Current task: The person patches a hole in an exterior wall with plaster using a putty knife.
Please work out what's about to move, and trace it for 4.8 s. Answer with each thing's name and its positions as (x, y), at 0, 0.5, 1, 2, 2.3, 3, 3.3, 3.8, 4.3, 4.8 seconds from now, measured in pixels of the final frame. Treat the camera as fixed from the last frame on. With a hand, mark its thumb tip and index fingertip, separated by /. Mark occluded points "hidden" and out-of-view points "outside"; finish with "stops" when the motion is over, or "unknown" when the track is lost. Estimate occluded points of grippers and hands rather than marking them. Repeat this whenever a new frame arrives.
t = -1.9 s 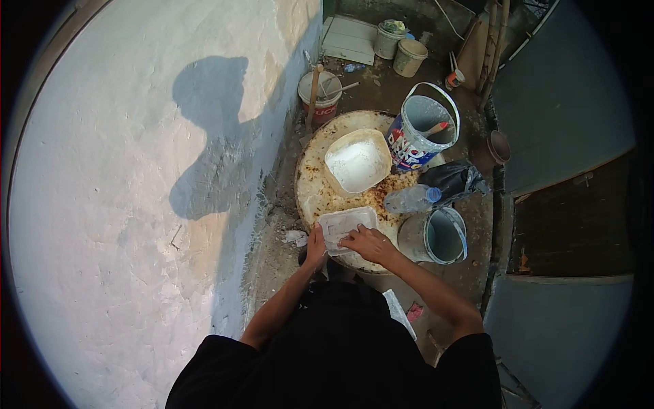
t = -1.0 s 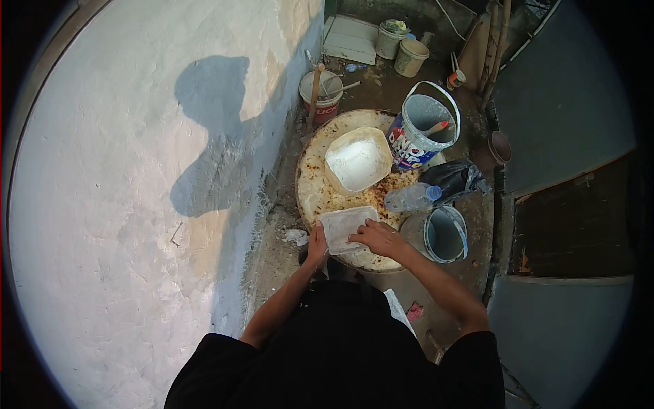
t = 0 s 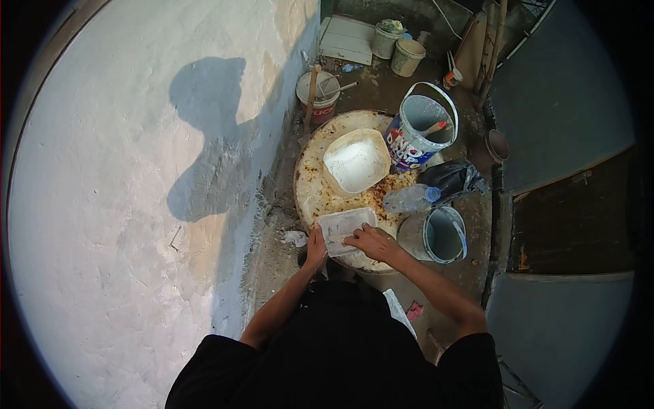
red-handled putty knife: (345, 242) (357, 217) (380, 224) (366, 234) (364, 235) (357, 248) (361, 249) (358, 232) (354, 232) (352, 237)
right hand: (362, 242)/(347, 240) (375, 227)/(368, 217) (384, 234)/(387, 231) (369, 239)/(373, 233) (367, 241)/(371, 235) (369, 261)/(359, 254) (376, 264)/(364, 255) (374, 235)/(362, 228) (369, 234)/(356, 230) (367, 239)/(355, 235)

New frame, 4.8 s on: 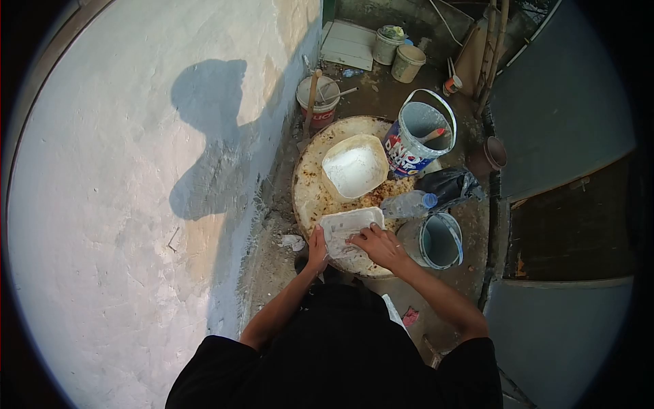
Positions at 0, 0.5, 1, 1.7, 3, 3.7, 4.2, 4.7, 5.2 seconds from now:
red-handled putty knife: (348, 242) (348, 240) (350, 239) (363, 236) (357, 230) (359, 233) (351, 232) (349, 243) (356, 242)
right hand: (364, 244)/(352, 240) (360, 242)/(351, 237) (362, 245)/(353, 239) (379, 239)/(367, 233) (367, 233)/(361, 228) (376, 238)/(364, 231) (366, 237)/(355, 230) (367, 242)/(353, 239) (372, 236)/(359, 237)

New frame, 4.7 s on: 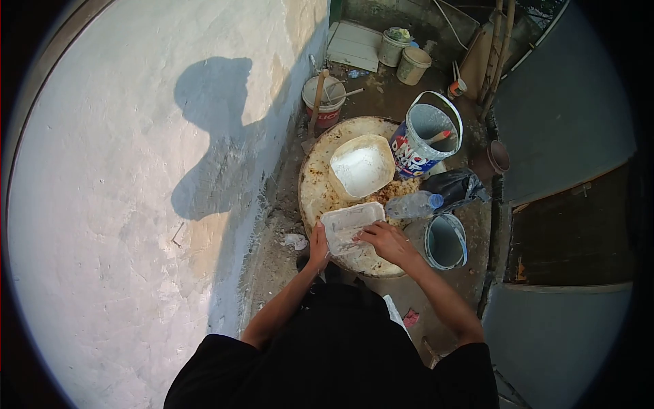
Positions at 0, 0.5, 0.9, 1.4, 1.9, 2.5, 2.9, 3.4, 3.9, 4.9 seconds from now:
rectangular plastic plaster tub: (353, 228) (350, 229) (351, 228) (352, 228) (352, 229) (352, 230) (343, 230) (331, 231) (331, 232) (318, 231)
red-handled putty knife: (356, 241) (363, 240) (353, 242) (357, 244) (356, 220) (345, 253) (341, 256) (342, 258) (348, 258) (347, 226)
left hand: (318, 223)/(331, 220) (317, 225)/(329, 222) (317, 225)/(330, 221) (318, 225)/(331, 222) (320, 225)/(330, 222) (317, 226)/(329, 224) (308, 229)/(322, 226) (295, 236)/(308, 232) (292, 237)/(310, 230) (281, 240)/(297, 232)
right hand: (373, 241)/(359, 238) (378, 235)/(365, 236) (366, 240)/(356, 240) (372, 242)/(360, 241) (373, 225)/(362, 216) (361, 255)/(350, 253) (356, 257)/(345, 257) (356, 262)/(345, 263) (364, 260)/(352, 266) (361, 229)/(358, 221)

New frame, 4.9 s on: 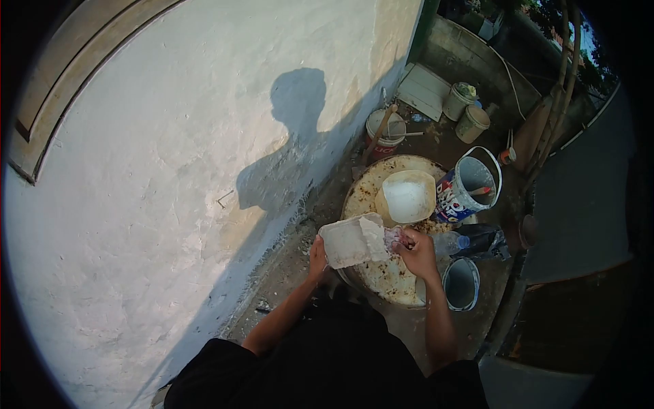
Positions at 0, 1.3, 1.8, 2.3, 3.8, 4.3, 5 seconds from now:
rectangular plastic plaster tub: (354, 240) (364, 239) (364, 237) (366, 240) (370, 248) stops
red-handled putty knife: (384, 238) (382, 254) (386, 264) (410, 252) (373, 255) (362, 253) (363, 253)
left hand: (318, 237)/(334, 235) (332, 233)/(347, 233) (332, 230)/(348, 230) (332, 233)/(347, 233) (341, 236)/(359, 234) stops
right hand: (395, 245)/(394, 237) (383, 273)/(382, 264) (388, 286)/(387, 276) (413, 259)/(416, 258) (383, 264)/(375, 255) (373, 262)/(364, 254) (371, 260)/(361, 255)

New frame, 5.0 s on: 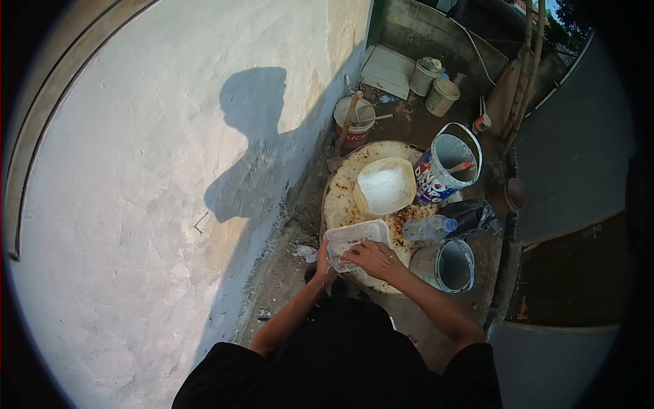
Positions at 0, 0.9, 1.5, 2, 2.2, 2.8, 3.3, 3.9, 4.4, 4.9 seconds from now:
rectangular plastic plaster tub: (357, 244) (337, 247) (292, 236) (271, 232) (265, 228) (259, 178) (253, 197) (254, 206) (255, 212) (252, 215)
red-handled putty knife: (348, 254) (343, 250) (284, 238) (265, 232) (261, 211) (270, 96) (223, 85) (255, 71) (224, 108) (253, 63)
left hand: (323, 238)/(342, 234) (302, 247)/(320, 238) (261, 236)/(280, 230) (239, 230)/(259, 223) (233, 226)/(251, 217) (225, 185)/(240, 175) (223, 203)/(236, 193) (223, 213)/(236, 202) (224, 219)/(237, 209) (223, 224)/(235, 212)
right hand: (358, 259)/(347, 256) (356, 249)/(345, 249) (302, 242)/(291, 238) (279, 241)/(271, 232) (277, 216)/(274, 206) (277, 107)/(281, 97) (226, 111)/(224, 100) (260, 80)/(260, 72) (235, 116)/(237, 106) (249, 79)/(251, 73)

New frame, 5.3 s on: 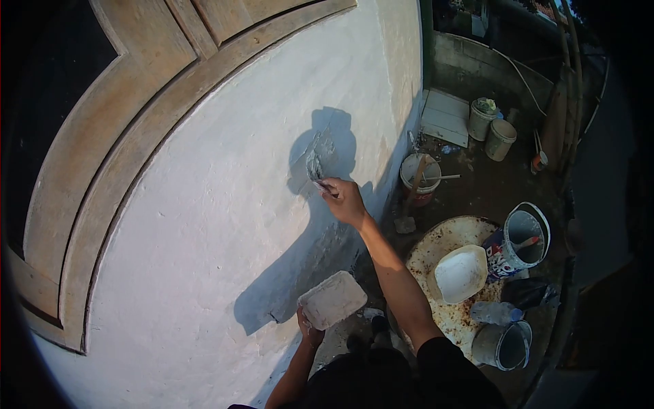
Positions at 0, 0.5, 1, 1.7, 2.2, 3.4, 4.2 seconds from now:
red-handled putty knife: (317, 172) (349, 142) (337, 156) (319, 194) (322, 162) (334, 159) (349, 165)
left hand: (302, 306)/(314, 295) (300, 309)/(314, 298) (297, 314)/(311, 303) stops
right hand: (324, 192)/(320, 181) (359, 150)/(358, 141) (346, 164)/(343, 157) (334, 204)/(332, 194) (323, 183)/(324, 175) (342, 169)/(342, 159) (355, 175)/(356, 166)

